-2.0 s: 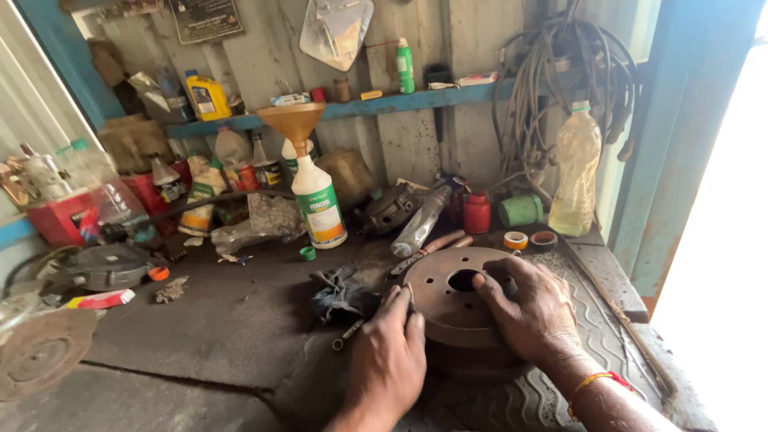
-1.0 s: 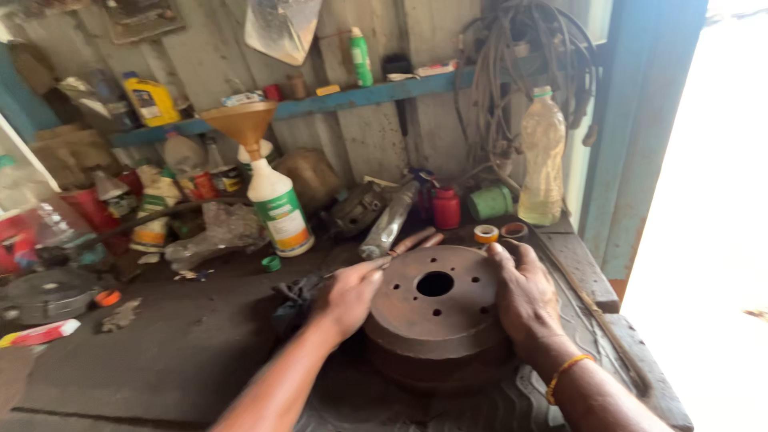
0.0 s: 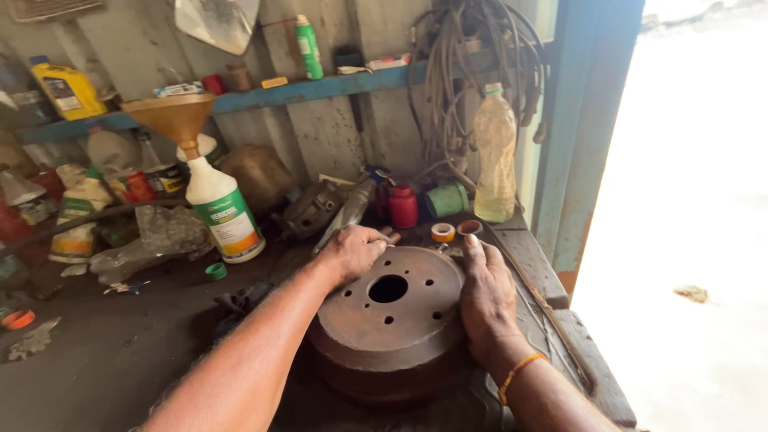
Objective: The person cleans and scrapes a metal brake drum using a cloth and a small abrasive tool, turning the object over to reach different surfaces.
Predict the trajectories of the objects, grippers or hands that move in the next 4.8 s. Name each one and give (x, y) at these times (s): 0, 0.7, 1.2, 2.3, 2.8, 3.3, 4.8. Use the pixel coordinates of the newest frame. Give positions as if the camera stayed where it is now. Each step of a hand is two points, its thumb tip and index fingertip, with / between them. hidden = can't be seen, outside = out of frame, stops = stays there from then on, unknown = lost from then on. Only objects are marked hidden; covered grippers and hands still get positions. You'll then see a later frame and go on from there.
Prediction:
small piece of sandpaper: (390, 242) (466, 254) (406, 244) (457, 253) (357, 283) (359, 313) hidden
left hand: (384, 244)/(389, 241) (453, 256)/(460, 258) (404, 242)/(408, 241) (446, 251)/(450, 248) (346, 286)/(355, 273) (352, 330)/(353, 304) (356, 300)/(352, 280)
right hand: (475, 238)/(466, 243) (502, 235)/(488, 248) (488, 234)/(482, 243) (488, 231)/(482, 238) (482, 230)/(477, 234) (485, 230)/(473, 229) (484, 223)/(480, 230)

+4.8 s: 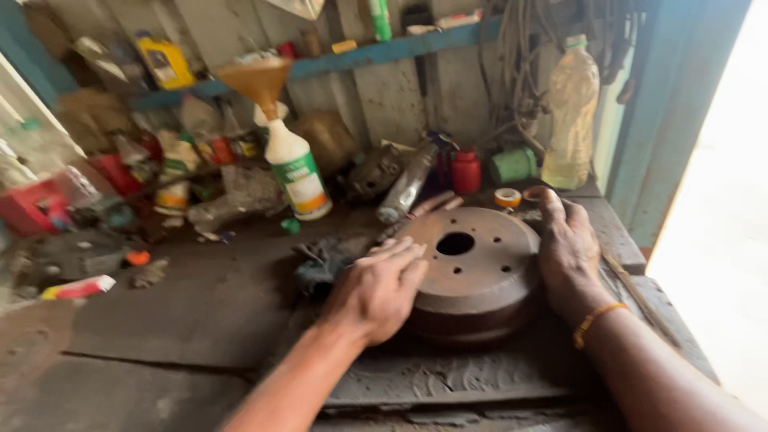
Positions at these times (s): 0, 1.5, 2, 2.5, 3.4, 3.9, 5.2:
left hand: (418, 263)/(414, 246) (460, 284)/(453, 264) (518, 292)/(499, 261) (546, 285)/(524, 253) (561, 256)/(532, 253) (503, 226)/(491, 227) (556, 257)/(540, 235)
right hand: (551, 192)/(545, 201) (568, 197)/(553, 210) (564, 200)/(538, 205) (606, 194)/(546, 206) (595, 195)/(545, 208) (592, 183)/(541, 193) (577, 192)/(540, 200)

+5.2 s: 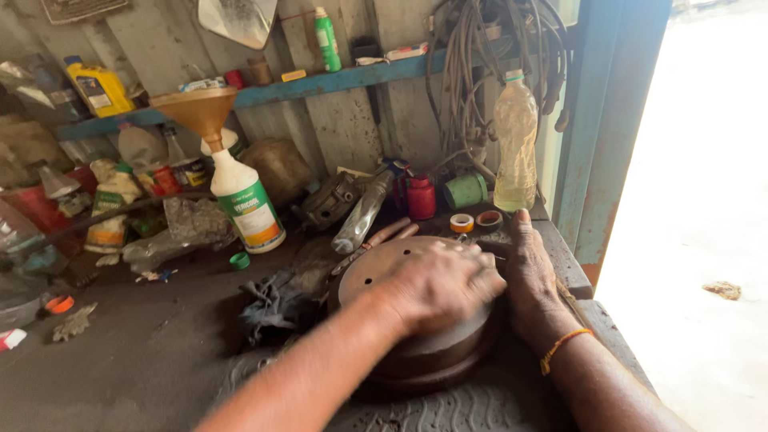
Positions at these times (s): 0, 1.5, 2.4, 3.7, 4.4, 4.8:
left hand: (506, 277)/(492, 254) (425, 250)/(425, 238) (388, 267)/(386, 268) (359, 363)/(360, 321) (362, 331)/(374, 313) (369, 323)/(376, 311)
right hand: (525, 212)/(493, 219) (528, 208)/(493, 214) (502, 215)/(487, 216) (509, 216)/(488, 221) (514, 216)/(493, 222) (505, 218)/(489, 221)

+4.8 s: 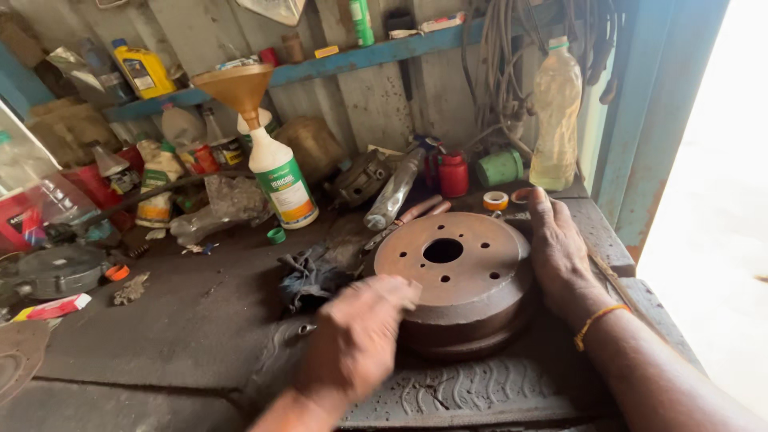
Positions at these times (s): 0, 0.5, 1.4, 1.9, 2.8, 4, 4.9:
small piece of sandpaper: (413, 293) (468, 301) (513, 287) (451, 267) (486, 247) (395, 249) (420, 250)
left hand: (402, 296)/(409, 285) (449, 315)/(458, 301) (504, 287)/(512, 281) (446, 264)/(451, 264) (480, 246)/(478, 253) (390, 245)/(397, 242) (413, 252)/(423, 246)
right hand: (540, 196)/(522, 200) (557, 190)/(522, 197) (567, 188)/(530, 196) (570, 193)/(537, 198) (559, 191)/(522, 201) stops

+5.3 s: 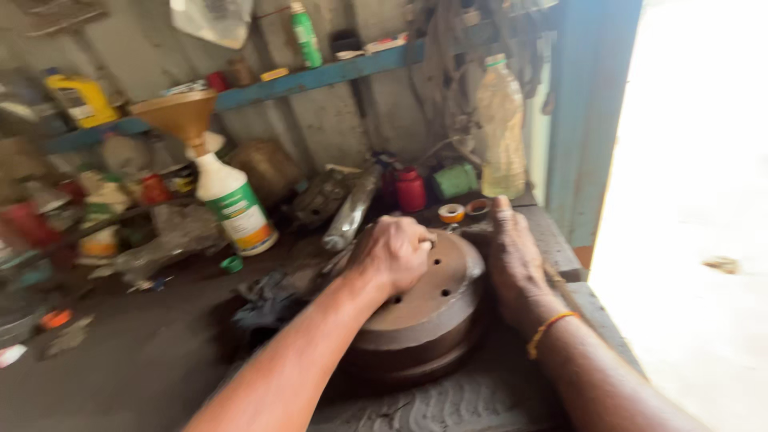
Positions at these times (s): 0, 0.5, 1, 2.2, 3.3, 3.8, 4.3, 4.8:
small piece of sandpaper: (428, 240) (423, 234) (426, 252) (410, 262) (451, 293) (425, 323) (453, 381) outside
left hand: (422, 244)/(428, 239) (421, 233)/(425, 236) (414, 247)/(430, 248) (414, 255)/(420, 249) (441, 292)/(449, 289) (408, 331)/(417, 320) (431, 392)/(449, 372) (296, 361)/(294, 341)

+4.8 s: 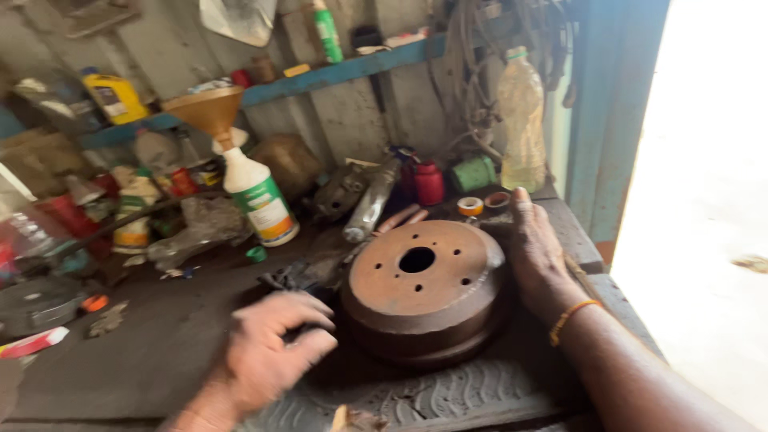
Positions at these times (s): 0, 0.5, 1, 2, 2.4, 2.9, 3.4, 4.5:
dark grey cloth rag: (289, 283) (258, 263) (483, 274) (396, 255) (452, 271) (391, 222) (351, 295) (501, 274)
left hand: (325, 342)/(322, 324) (254, 263)/(248, 260) (484, 300)/(455, 251) (368, 269)/(363, 277) (460, 311)/(446, 274) (392, 228)/(383, 240) (384, 336)/(352, 309) (501, 262)/(498, 256)
right hand: (522, 187)/(494, 197) (518, 190)/(492, 200) (523, 190)/(497, 199) (529, 189)/(499, 199) (521, 189)/(497, 201) (530, 188)/(501, 197) (521, 191)/(495, 201) (569, 185)/(534, 201)

